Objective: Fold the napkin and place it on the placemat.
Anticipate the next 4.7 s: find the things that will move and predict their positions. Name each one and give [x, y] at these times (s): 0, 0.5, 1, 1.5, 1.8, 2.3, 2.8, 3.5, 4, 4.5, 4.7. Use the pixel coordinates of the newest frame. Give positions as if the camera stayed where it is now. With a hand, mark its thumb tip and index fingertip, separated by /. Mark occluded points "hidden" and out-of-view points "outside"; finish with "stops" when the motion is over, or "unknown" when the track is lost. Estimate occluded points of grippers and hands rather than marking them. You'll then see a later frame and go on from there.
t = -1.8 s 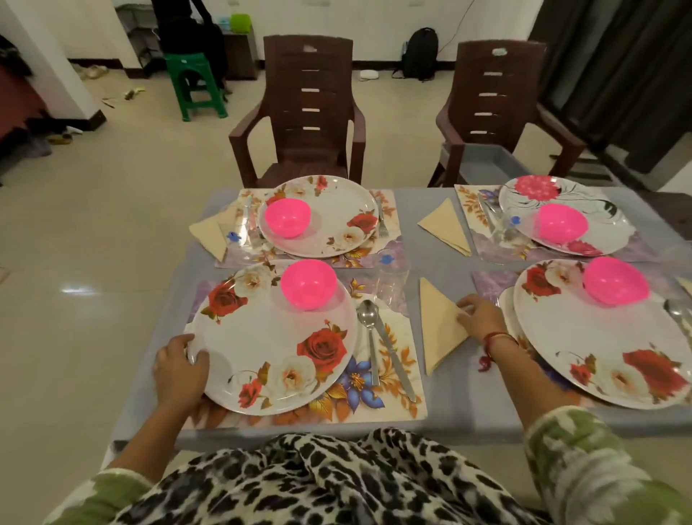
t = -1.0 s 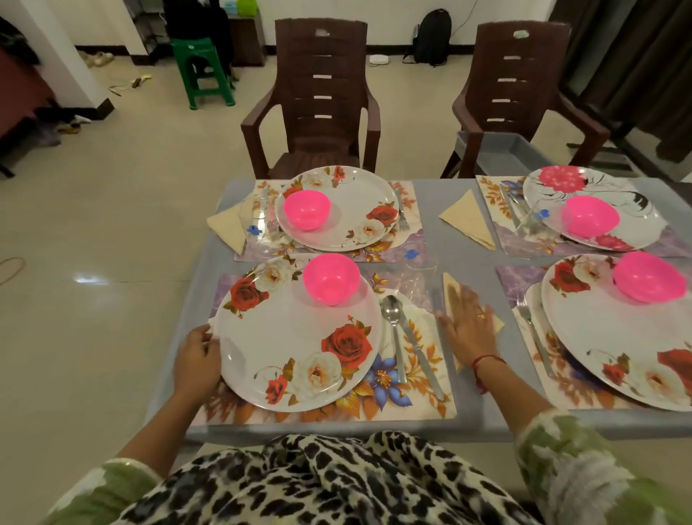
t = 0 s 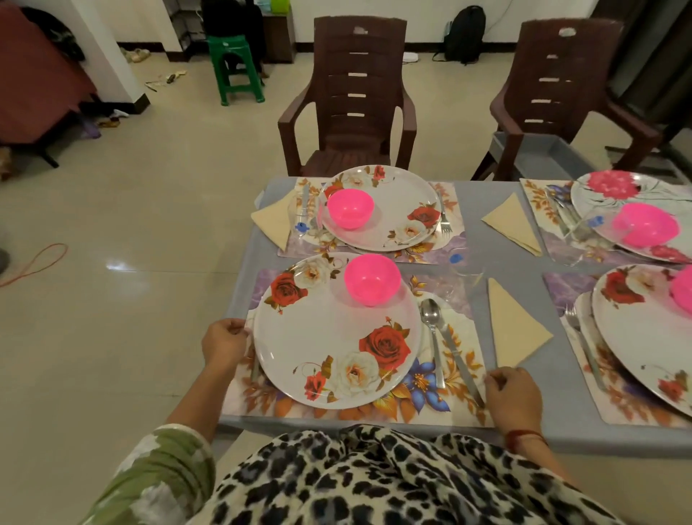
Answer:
steel fork: [255, 366] [255, 366] [255, 366] [256, 370] [254, 348] [247, 327] stops
steel table knife: [462, 363] [462, 363] [462, 363] [449, 344] [446, 337] [445, 338] [452, 336] [458, 338] stops
left hand: [244, 331]/[247, 326] [243, 337]/[242, 333] [242, 338]/[241, 332] [254, 377]/[251, 366] [253, 357]/[254, 363] [246, 358]/[236, 351] [278, 366]/[270, 348] [283, 370]/[273, 352] [286, 370]/[273, 350] [249, 349]/[236, 345] [254, 342]/[255, 343]
right hand: [490, 376]/[487, 381] [450, 308]/[489, 262] [439, 293]/[457, 259] [441, 382]/[444, 366] [433, 370]/[435, 367] [436, 366]/[440, 370] [454, 360]/[452, 354] [460, 359]/[458, 355] [437, 366]/[436, 367] [458, 360]/[459, 354] [456, 356]/[455, 354]

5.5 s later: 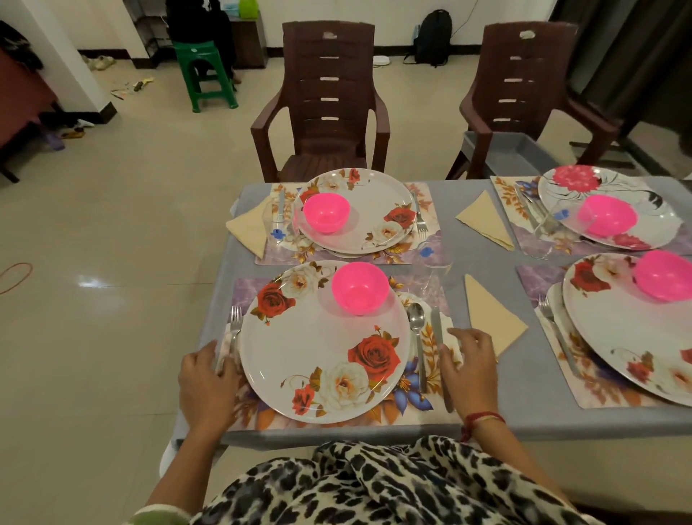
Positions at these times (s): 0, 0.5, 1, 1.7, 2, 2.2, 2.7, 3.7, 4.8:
left hand: [227, 357]/[216, 344] [250, 328]/[248, 315] [230, 326]/[227, 310] [11, 328]/[13, 312] [32, 293]/[31, 278] [57, 254]/[59, 242] [135, 147]/[142, 142] [332, 124]/[336, 123] [423, 197]/[429, 206]
right hand: [444, 345]/[448, 332] [433, 352]/[431, 342] [343, 316]/[335, 316] [139, 293]/[136, 290] [128, 264]/[123, 257] [144, 235]/[146, 230] [203, 163]/[208, 156] [288, 167]/[289, 152] [296, 187]/[295, 191]

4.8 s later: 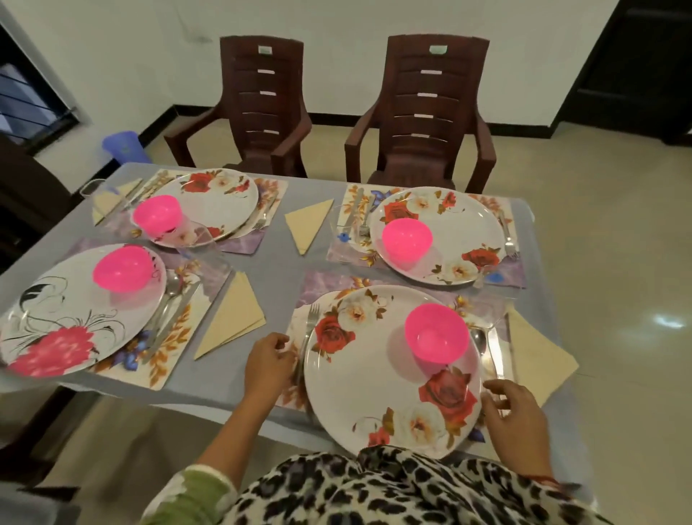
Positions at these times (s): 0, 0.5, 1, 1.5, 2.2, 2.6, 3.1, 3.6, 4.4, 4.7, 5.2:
white plate with roses: [393, 370] [390, 368] [385, 366] [376, 358] [377, 357] [377, 357] [371, 356] stops
left hand: [289, 351]/[287, 340] [297, 343]/[293, 349] [319, 348]/[313, 342] [309, 356]/[305, 336] [314, 350]/[306, 333] [314, 346]/[306, 332] [305, 345]/[295, 328] [301, 343]/[292, 329] [304, 342]/[295, 328] [308, 347]/[298, 331] [297, 346]/[289, 337]
right hand: [485, 396]/[485, 386] [468, 405]/[484, 395] [465, 401]/[478, 390] [458, 382]/[470, 375] [467, 383]/[473, 377] [474, 385]/[472, 382] [478, 313]/[497, 265] [472, 313]/[482, 278] [500, 379]/[496, 378] [498, 376]/[497, 381] [525, 371]/[538, 356]

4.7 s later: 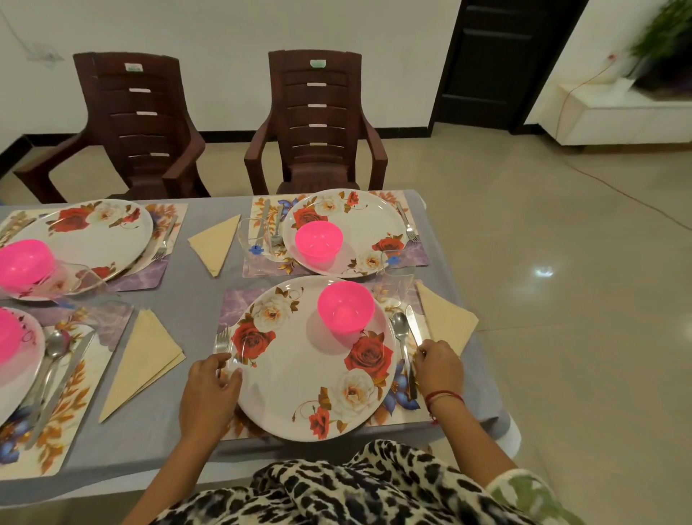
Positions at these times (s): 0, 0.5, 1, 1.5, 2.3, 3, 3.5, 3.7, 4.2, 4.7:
folded cream napkin: [447, 318] [446, 314] [434, 322] [434, 322] [434, 322] [419, 314] [423, 309] [427, 309] [437, 303] [439, 311]
left hand: [239, 368]/[226, 356] [227, 371]/[217, 364] [208, 380]/[208, 369] [199, 383]/[204, 371] [169, 375]/[166, 363] [188, 364]/[183, 357] [183, 365]/[177, 356] [178, 368]/[173, 358] [183, 366]/[178, 357] [166, 376]/[162, 367]
right hand: [421, 346]/[422, 350] [441, 335]/[449, 320] [455, 377]/[454, 382] [455, 380]/[450, 380] [444, 343]/[459, 339] [433, 326]/[432, 330] [411, 327]/[414, 323] [419, 328]/[416, 324] [438, 317]/[436, 315] [415, 312]/[414, 292]

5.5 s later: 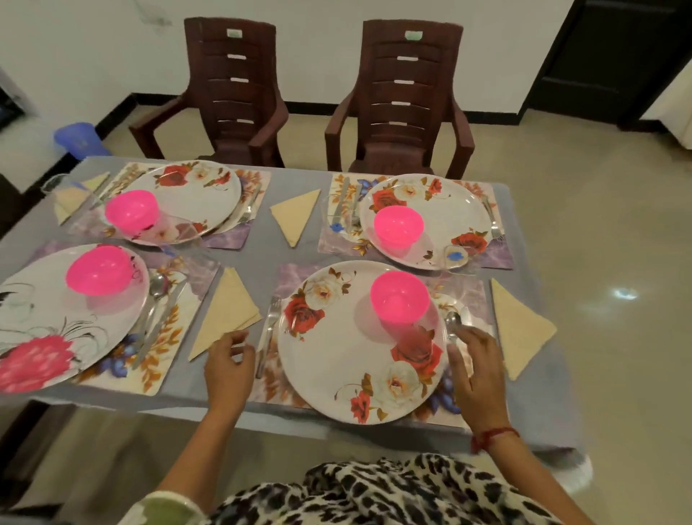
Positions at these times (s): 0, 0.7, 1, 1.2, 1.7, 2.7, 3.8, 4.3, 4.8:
white plate with pink flower and black swirls: [65, 316] [65, 316] [65, 316] [65, 316] [65, 316] [65, 316] [33, 317] [49, 320] [45, 319]
left hand: [245, 345]/[245, 332] [123, 400]/[117, 386] [38, 378]/[33, 367] outside outside outside outside [1, 265]/[3, 266] [6, 267]/[8, 267]
right hand: [452, 342]/[449, 329] [281, 366]/[279, 348] [190, 339]/[200, 324] [138, 317]/[155, 307] [170, 325]/[181, 309] [178, 323]/[187, 312] [94, 324]/[105, 324] [101, 330]/[107, 329] [101, 329]/[108, 327]

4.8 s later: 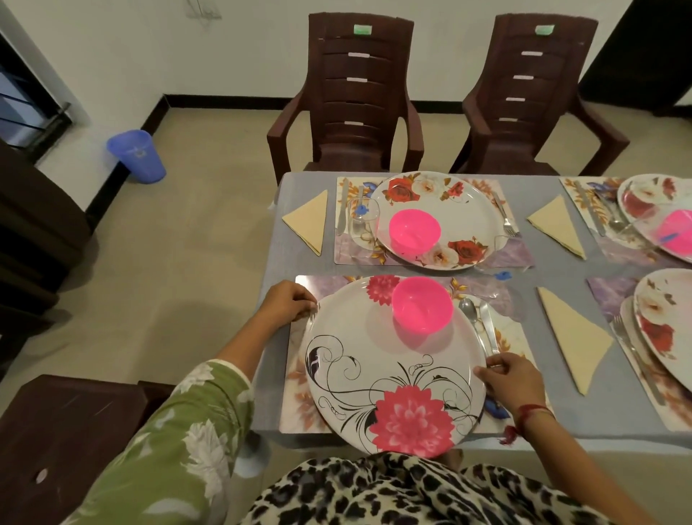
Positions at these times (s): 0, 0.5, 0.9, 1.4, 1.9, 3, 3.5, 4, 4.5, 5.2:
steel fork: [306, 330] [294, 342] [294, 346] stops
steel table knife: [490, 330] [490, 330] [490, 330] [490, 333] [494, 333] [522, 338] [539, 356] stops
pink plastic bowl: [422, 305] [422, 305] [422, 305] [422, 305] [422, 305] [422, 305] [422, 305] [414, 293] stops
left hand: [309, 308]/[313, 308] [290, 305]/[296, 304] [292, 307]/[299, 305] [288, 298]/[284, 288] [302, 336]/[302, 337] [310, 342]/[308, 349] [309, 338]/[307, 346] [297, 335]/[297, 339] [286, 334]/[288, 337] [282, 340]/[285, 341]
right hand: [475, 369]/[483, 366] [475, 366]/[482, 364] [474, 358]/[482, 355] [497, 346]/[497, 342] [493, 352]/[489, 360] [504, 338]/[505, 339] [472, 374]/[480, 375] [427, 324]/[423, 305] [479, 272]/[539, 237] [485, 286]/[503, 244]

